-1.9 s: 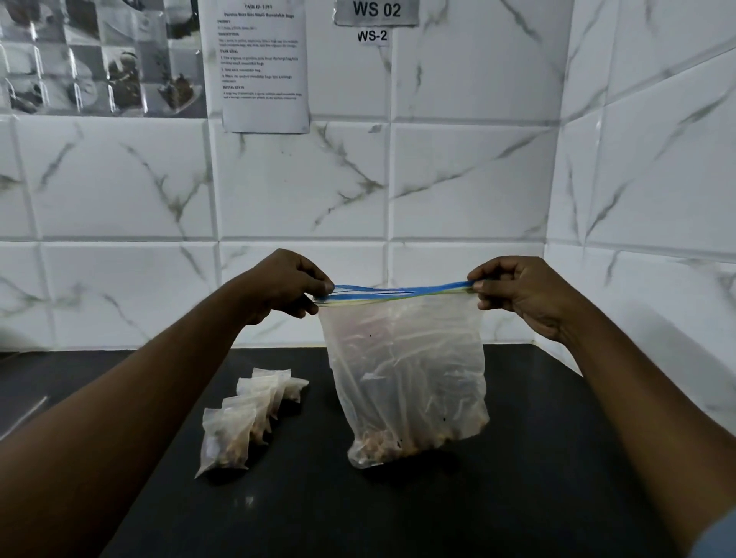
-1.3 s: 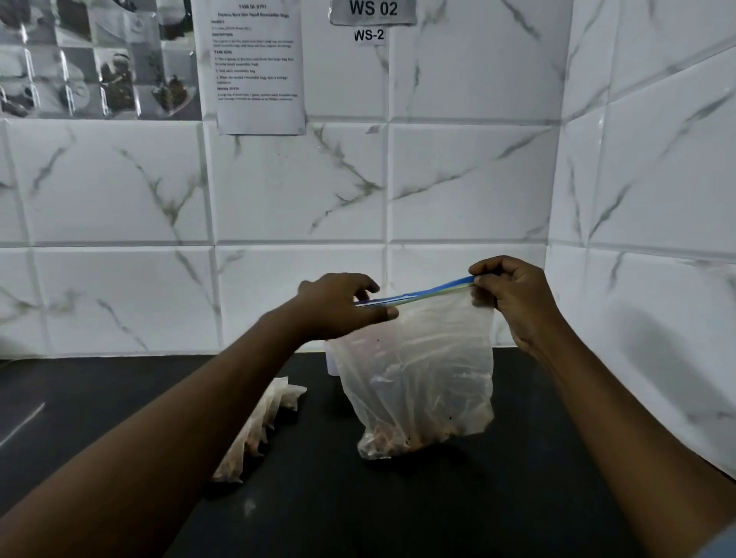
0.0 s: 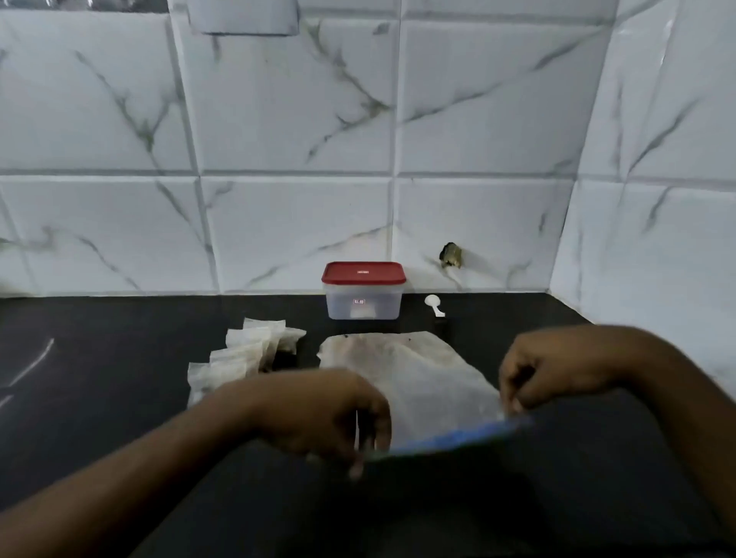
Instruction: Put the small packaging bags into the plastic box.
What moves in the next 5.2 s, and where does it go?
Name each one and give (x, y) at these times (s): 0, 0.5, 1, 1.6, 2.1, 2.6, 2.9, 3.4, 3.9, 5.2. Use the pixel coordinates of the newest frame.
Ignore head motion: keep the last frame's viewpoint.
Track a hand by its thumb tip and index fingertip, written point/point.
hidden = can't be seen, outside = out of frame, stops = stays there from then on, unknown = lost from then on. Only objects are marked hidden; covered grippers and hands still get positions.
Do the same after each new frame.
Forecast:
large zip bag with blue seal: (414, 389) (399, 424) (399, 423) (396, 422) (403, 421) (393, 413) (395, 411) (391, 407) (391, 403) (386, 386)
left hand: (357, 462)/(382, 446) (407, 372)/(395, 341) (401, 397)/(376, 356) (388, 405)/(374, 368) (380, 406)/(380, 375) (382, 483)/(390, 476) (385, 471)/(384, 466) (376, 457)/(378, 456) (376, 449)/(373, 448) (370, 405)/(366, 402)
right hand: (518, 405)/(509, 414) (395, 405)/(392, 352) (391, 430)/(393, 365) (393, 415)/(399, 371) (430, 399)/(425, 368) (439, 485)/(428, 481) (428, 459)/(425, 461) (420, 455)/(414, 456) (417, 450)/(409, 446) (399, 429)/(397, 423)

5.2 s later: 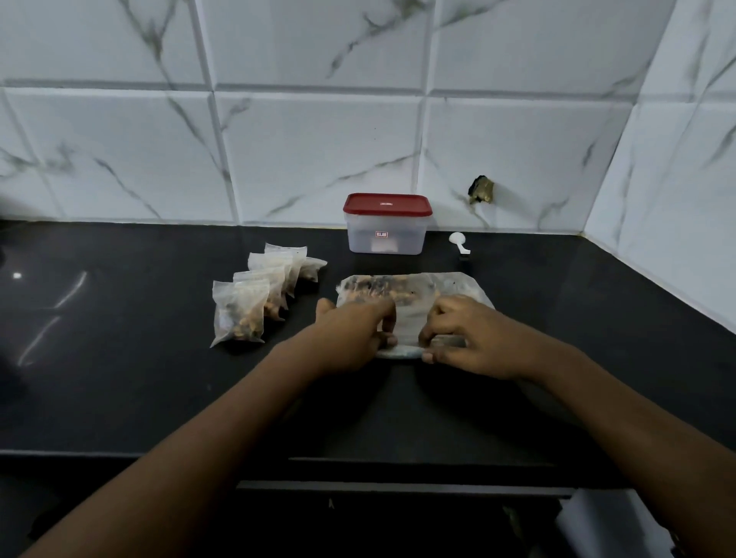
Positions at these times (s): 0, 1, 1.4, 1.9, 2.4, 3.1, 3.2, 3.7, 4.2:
large zip bag with blue seal: (411, 313) (410, 310) (408, 310) (410, 311) (411, 314) (410, 318) (410, 315) (415, 319) (438, 325)
left hand: (394, 331)/(390, 327) (400, 326)/(388, 332) (408, 336)/(389, 330) (406, 326)/(391, 321) (403, 321)/(390, 311) (391, 331)/(388, 316) (387, 324)/(393, 314) (401, 312)/(394, 290) (393, 324)/(417, 290)
right hand: (422, 354)/(420, 349) (424, 340)/(419, 330) (426, 333)/(419, 326) (431, 333)/(426, 331) (431, 330)/(432, 336) (432, 320)/(431, 326) (422, 332)/(425, 321) (436, 324)/(437, 323) (475, 347)/(473, 336)

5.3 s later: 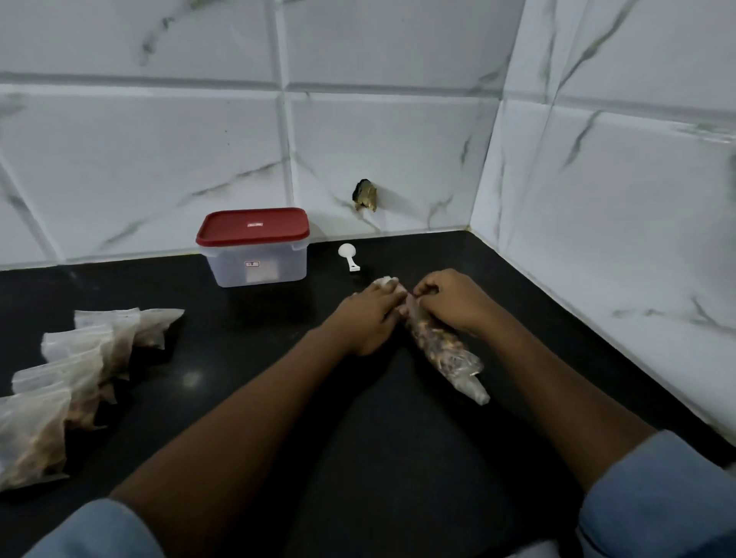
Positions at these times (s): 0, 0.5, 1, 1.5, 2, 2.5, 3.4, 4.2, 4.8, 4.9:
large zip bag with blue seal: (435, 337) (439, 328) (437, 329) (445, 331) (454, 334) stops
clear plastic box: (256, 260) (256, 260) (256, 260) (256, 260) (252, 261) (256, 309) (262, 348) (278, 345) (263, 330) (263, 330)
red plastic lid: (254, 225) (254, 225) (254, 225) (254, 225) (251, 226) (259, 256) (265, 296) (267, 296) (253, 254) (233, 211)
left hand: (403, 307)/(407, 286) (421, 314)/(429, 291) (418, 310)/(428, 285) (289, 227)/(278, 183) (221, 232)/(218, 236) (211, 266)/(200, 255) (347, 330)/(323, 291) (300, 329)/(286, 284) (182, 256)/(189, 248) (156, 215)/(164, 208)
right hand: (419, 302)/(414, 299) (450, 373)/(442, 322) (440, 382)/(444, 321) (299, 220)/(313, 187) (277, 223)/(293, 213) (305, 255)/(323, 225) (306, 334)/(333, 277) (297, 346)/(323, 297) (295, 345)/(319, 301) (290, 347)/(326, 291)

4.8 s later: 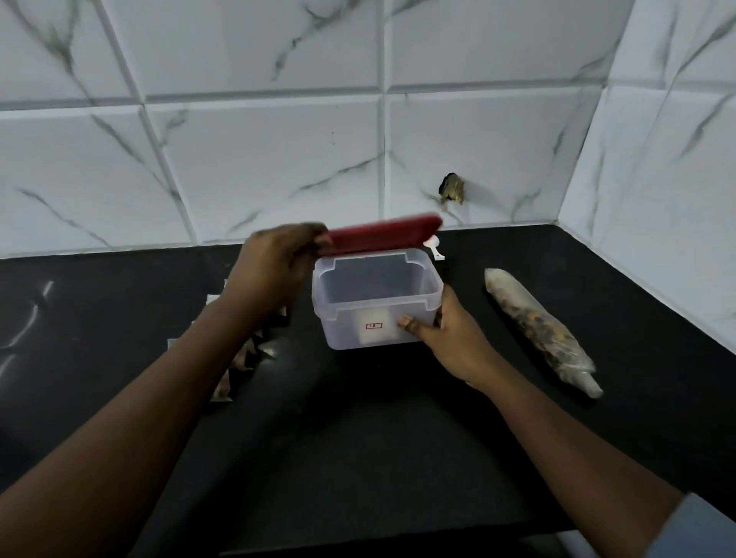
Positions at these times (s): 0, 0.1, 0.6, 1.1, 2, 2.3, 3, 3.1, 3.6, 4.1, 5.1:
large zip bag with blue seal: (542, 330) (542, 330) (542, 330) (542, 330) (532, 327) (507, 256) (362, 234) (364, 237) (367, 272) (359, 289) (362, 301)
red plastic lid: (377, 236) (365, 200) (390, 311) (388, 403) stops
left hand: (323, 236)/(323, 230) (307, 203)/(309, 198) (329, 250)/(328, 271) (342, 355)/(316, 376) (342, 253)/(318, 286) (324, 228)/(319, 209) (326, 244)/(319, 244) (330, 251)/(321, 247) (349, 265)/(340, 264) (325, 290)/(312, 247) (335, 296)/(326, 271)
right hand: (399, 318)/(417, 282) (396, 319)/(424, 273) (469, 272)/(473, 312) (440, 359)/(460, 386) (527, 322)/(543, 330) (507, 262)/(521, 257) (380, 245)/(369, 220) (382, 244)/(373, 223) (374, 269)/(362, 258) (371, 289)/(364, 271) (376, 288)/(356, 297)

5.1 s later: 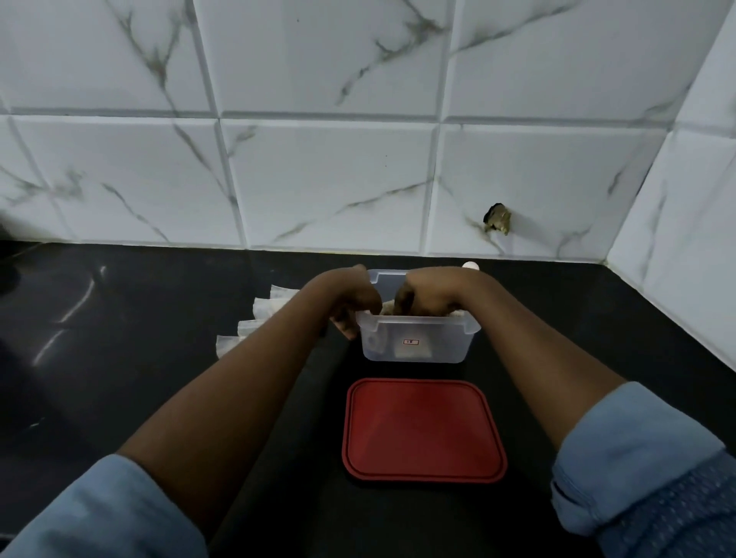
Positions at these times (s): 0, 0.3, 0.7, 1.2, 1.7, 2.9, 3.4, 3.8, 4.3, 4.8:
small clear bag of nuts: (228, 346) (228, 346) (228, 346) (223, 355) (370, 269) hidden hidden hidden hidden hidden
small clear bag of nuts: (267, 340) (267, 340) (267, 340) (267, 340) (267, 340) (327, 271) (424, 308) (429, 312) hidden hidden
small clear bag of nuts: (277, 319) (277, 319) (277, 319) (277, 319) (277, 319) (277, 319) (277, 319) (278, 323) (300, 271) (396, 272)
left hand: (374, 313)/(367, 287) (368, 258)/(383, 290) (302, 270)/(292, 288) (244, 335)/(254, 324) (293, 275)/(286, 276) (313, 258)/(309, 232) (282, 271)/(272, 260) (257, 310)/(258, 293) (284, 257)/(288, 235) (348, 239)/(341, 228)
right hand: (416, 310)/(394, 317) (400, 311)/(370, 320) (405, 293)/(382, 303) (366, 276)/(355, 275) (396, 273)/(394, 263) (342, 261)/(335, 246) (439, 310)/(429, 305) (431, 303)/(422, 305) (415, 315)/(408, 323) (395, 269)/(398, 262)

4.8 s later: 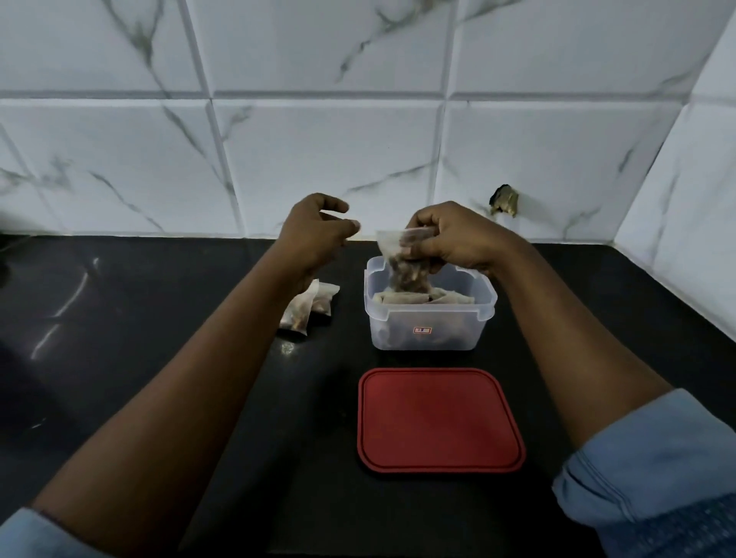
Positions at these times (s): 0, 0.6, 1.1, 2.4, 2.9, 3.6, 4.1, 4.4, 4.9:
red plastic lid: (438, 420) (438, 420) (438, 420) (438, 420) (438, 420) (438, 420) (437, 418) (435, 274) (431, 259)
small clear bag of nuts: (407, 259) (404, 297) (408, 295) (408, 295) hidden hidden hidden hidden hidden
small clear bag of nuts: (299, 309) (294, 304) (386, 237) (442, 292) hidden hidden hidden hidden hidden
small clear bag of nuts: (325, 297) (325, 297) (325, 297) (349, 235) (426, 284) (427, 287) (427, 287) hidden hidden
left hand: (355, 226)/(347, 214) (291, 299)/(276, 283) (380, 225)/(367, 212) (362, 238)/(329, 216) (412, 235)/(405, 245) (363, 230)/(363, 252) (372, 375)/(366, 371) (358, 251)/(369, 236) (373, 292)/(383, 279)
right hand: (404, 256)/(407, 248) (408, 301)/(394, 301) (385, 235)/(388, 215) (409, 232)/(408, 241) (434, 265)/(433, 255) (433, 253)/(428, 261) (468, 378)/(478, 362) (490, 262)/(493, 247) (496, 302)/(485, 285)

